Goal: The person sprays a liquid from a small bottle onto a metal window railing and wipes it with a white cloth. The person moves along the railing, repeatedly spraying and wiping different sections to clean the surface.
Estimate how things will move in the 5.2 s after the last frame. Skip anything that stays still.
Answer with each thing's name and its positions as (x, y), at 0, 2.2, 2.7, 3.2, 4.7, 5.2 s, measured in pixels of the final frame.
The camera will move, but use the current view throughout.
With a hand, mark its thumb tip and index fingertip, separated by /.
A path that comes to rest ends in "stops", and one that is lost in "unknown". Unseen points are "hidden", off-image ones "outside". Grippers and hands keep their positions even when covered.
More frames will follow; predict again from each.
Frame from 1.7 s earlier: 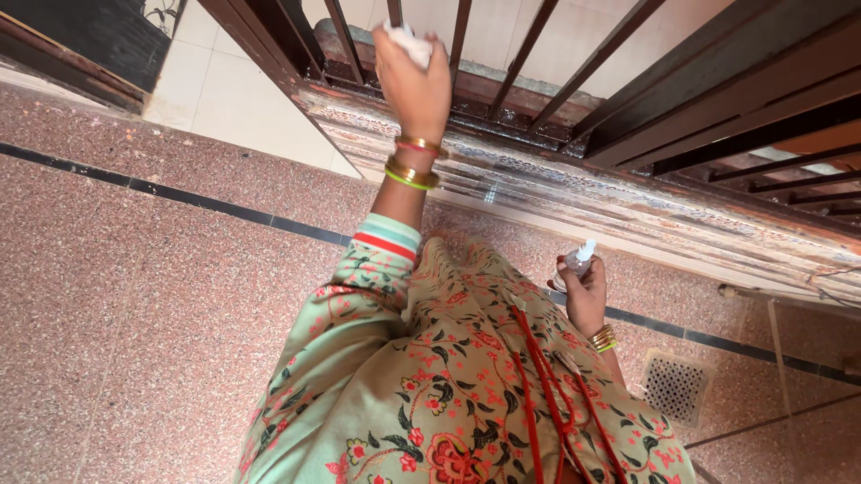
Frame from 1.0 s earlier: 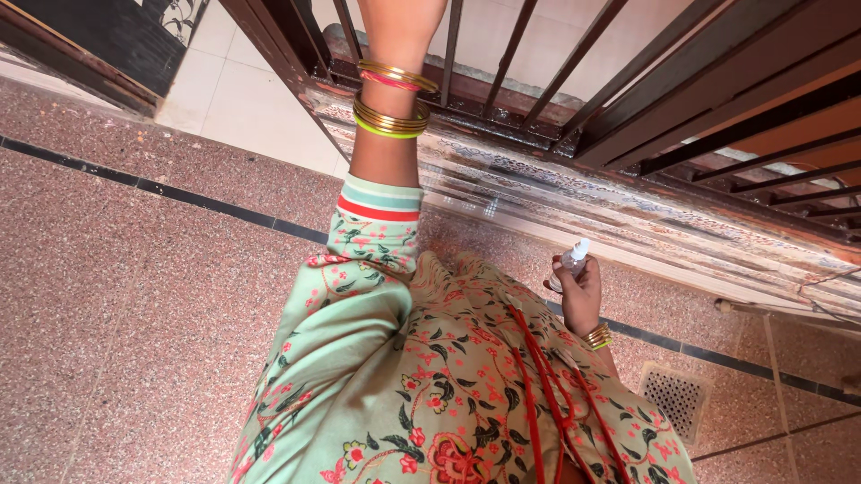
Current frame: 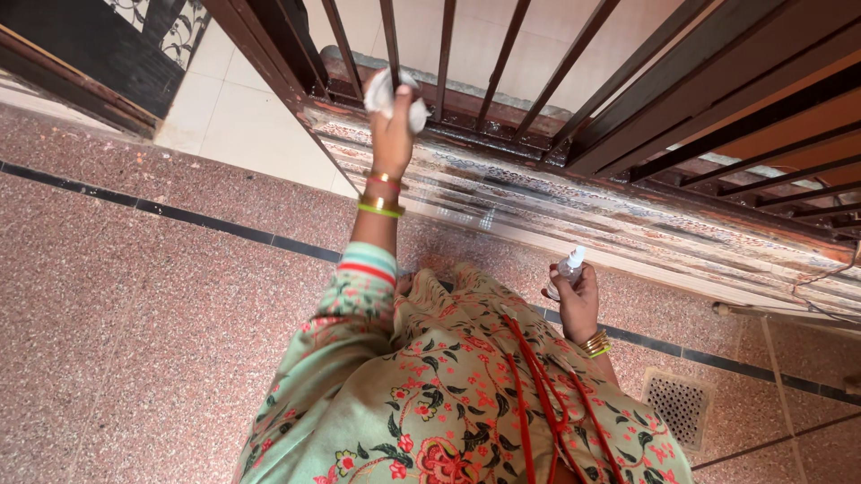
white cloth: (394, 98) hidden hidden hidden (346, 116) (385, 98)

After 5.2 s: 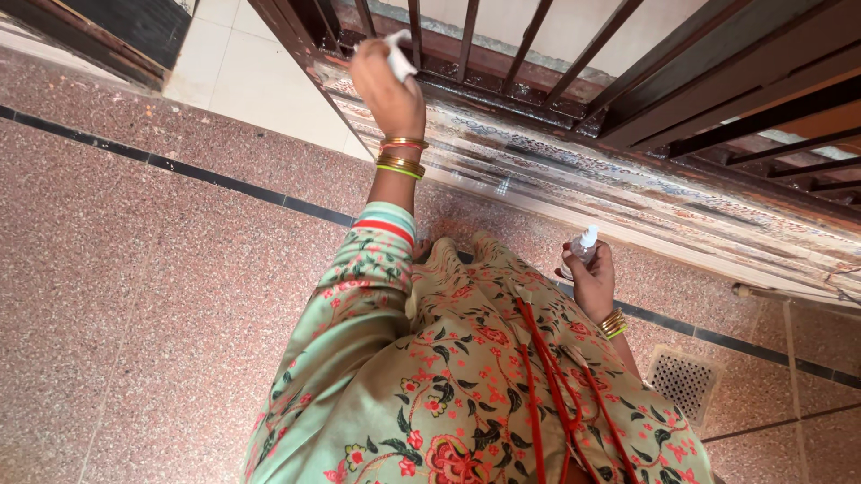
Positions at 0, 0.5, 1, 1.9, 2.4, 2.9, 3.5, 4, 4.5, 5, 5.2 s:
white cloth: (400, 56) (407, 82) (448, 106) (566, 130) (511, 112) (420, 73) (397, 68) (430, 76) (512, 104) (558, 107) (556, 108)
small clear spray bottle: (581, 250) (586, 254) (593, 265) (612, 294) (562, 280) (516, 240) (513, 236) (571, 263) (588, 258) (668, 284) (674, 264)
left hand: (400, 66)/(385, 45) (412, 114)/(406, 73) (460, 105)/(437, 80) (555, 163)/(564, 110) (493, 132)/(514, 92) (417, 104)/(413, 47) (407, 110)/(397, 72) (440, 120)/(419, 58) (514, 151)/(502, 83) (554, 157)/(528, 133) (551, 154)/(527, 135)
right hand: (569, 255)/(579, 245) (574, 257)/(584, 249) (580, 267)/(591, 259) (599, 292)/(613, 288) (551, 278)/(564, 273) (504, 241)/(517, 234) (502, 240)/(512, 232) (567, 260)/(571, 257) (583, 254)/(584, 253) (661, 279)/(664, 278) (664, 262)/(672, 261)

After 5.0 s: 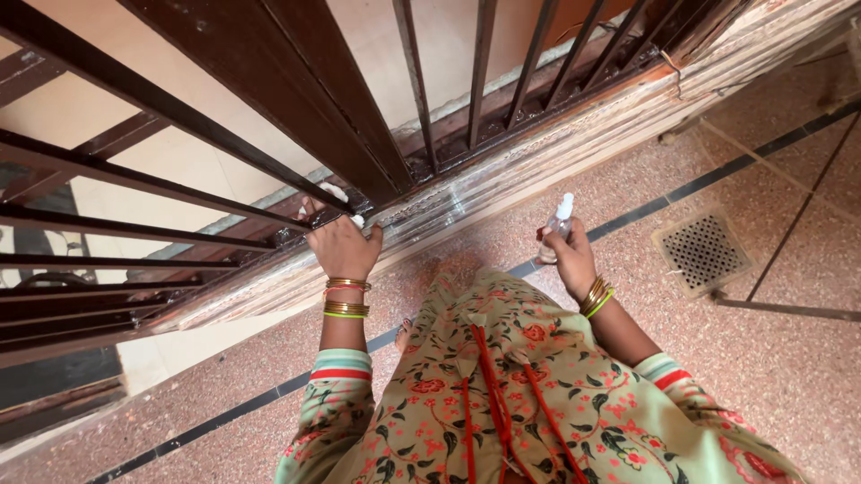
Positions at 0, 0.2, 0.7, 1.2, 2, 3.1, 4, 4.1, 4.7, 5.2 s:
white cloth: (338, 202) (338, 203) (334, 214) (329, 221) (331, 214) (349, 235) (566, 149) (602, 120) (620, 76) (623, 75)
small clear spray bottle: (556, 230) (544, 213) (499, 230) (420, 279) (304, 342) (290, 358) (423, 281) (443, 273) (466, 307) (453, 299)
left hand: (379, 226)/(347, 227) (377, 225)/(348, 228) (369, 229)/(330, 215) (427, 309)/(396, 260) (324, 344)/(308, 320) (308, 363)/(299, 336) (445, 280)/(429, 257) (467, 274)/(449, 250) (489, 299)/(468, 284) (478, 292)/(453, 275)
right hand: (546, 232)/(551, 227) (534, 219)/(542, 211) (491, 238)/(495, 227) (427, 288)/(414, 254) (330, 286)/(315, 238) (352, 256)/(324, 229) (581, 133)/(576, 125) (625, 113)/(623, 105) (613, 97)/(619, 78) (587, 104)/(596, 86)

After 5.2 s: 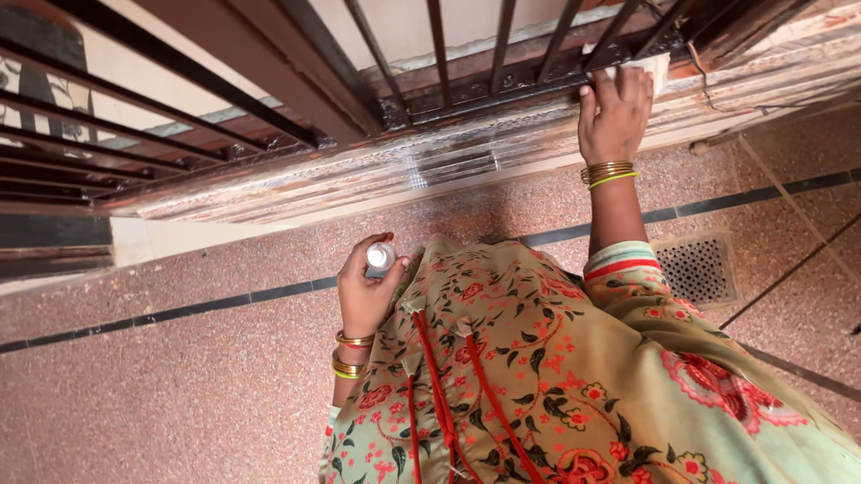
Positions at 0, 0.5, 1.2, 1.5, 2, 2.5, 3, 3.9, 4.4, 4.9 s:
white cloth: (635, 67) (607, 55) (591, 57) (507, 71) (413, 101) (536, 104) (782, 63) (696, 6) hidden hidden
small clear spray bottle: (378, 259) (376, 271) (377, 260) (375, 261) (397, 274) (413, 257) (433, 234) (433, 229) (422, 235) (408, 246)
left hand: (404, 259)/(384, 237) (399, 269)/(380, 249) (401, 261)/(382, 238) (398, 261)/(379, 238) (422, 273)/(403, 251) (439, 259)/(421, 235) (458, 240)/(443, 213) (457, 236)/(443, 211) (450, 240)/(434, 215) (434, 249)/(418, 226)
right hand: (586, 90)/(601, 72) (543, 93)/(591, 63) (519, 119)/(558, 92) (460, 137)/(482, 80) (417, 152)/(402, 118) (541, 126)/(521, 109) (768, 91)/(786, 78) (684, 23)/outside unknown

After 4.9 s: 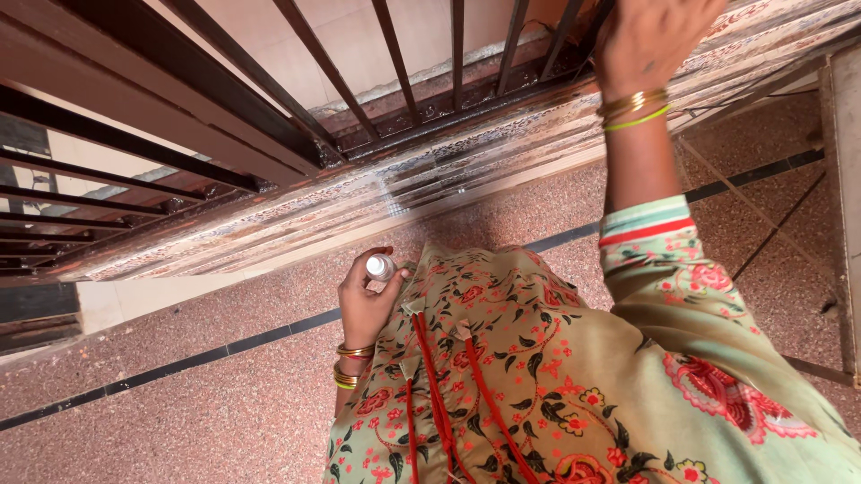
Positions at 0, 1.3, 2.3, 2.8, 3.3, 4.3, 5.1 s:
white cloth: hidden (566, 36) hidden hidden hidden (507, 93) (504, 92)
small clear spray bottle: (378, 270) (375, 279) (303, 314) (285, 342) (298, 333) (368, 277) (360, 294)
left hand: (404, 270)/(386, 249) (401, 278)/(382, 257) (327, 317)/(313, 294) (307, 346)/(297, 325) (322, 336)/(310, 313) (392, 278)/(377, 258) (385, 297)/(369, 277)
right hand: outside (577, 24)/(577, 6) unknown

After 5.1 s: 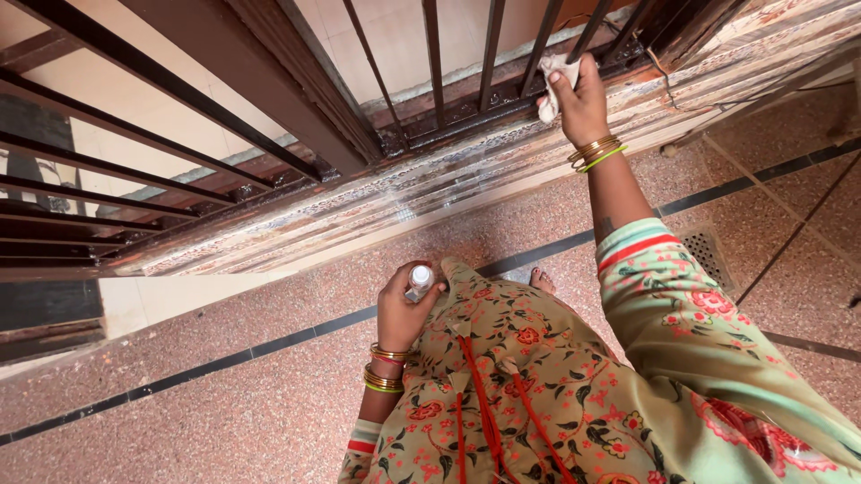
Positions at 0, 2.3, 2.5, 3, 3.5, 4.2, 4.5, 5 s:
white cloth: (556, 83) hidden (592, 38) (570, 55) (574, 63) (597, 58) (593, 54) (558, 68)
small clear spray bottle: (418, 282) (406, 308) (413, 312) (432, 311) (418, 315) (326, 325) (315, 332) (314, 324)
left hand: (444, 284)/(427, 265) (430, 311)/(414, 291) (436, 314)/(421, 295) (455, 315)/(439, 293) (439, 319)/(422, 297) (346, 322)/(325, 305) (335, 331)/(313, 314) (335, 323)/(313, 307)
right hand: (553, 71)/(558, 63) outside/(646, 5) outside/(612, 17) (564, 59)/(580, 35) (562, 75)/(588, 42) (583, 51)/(631, 18) (579, 45)/(624, 15) (570, 63)/(588, 38)

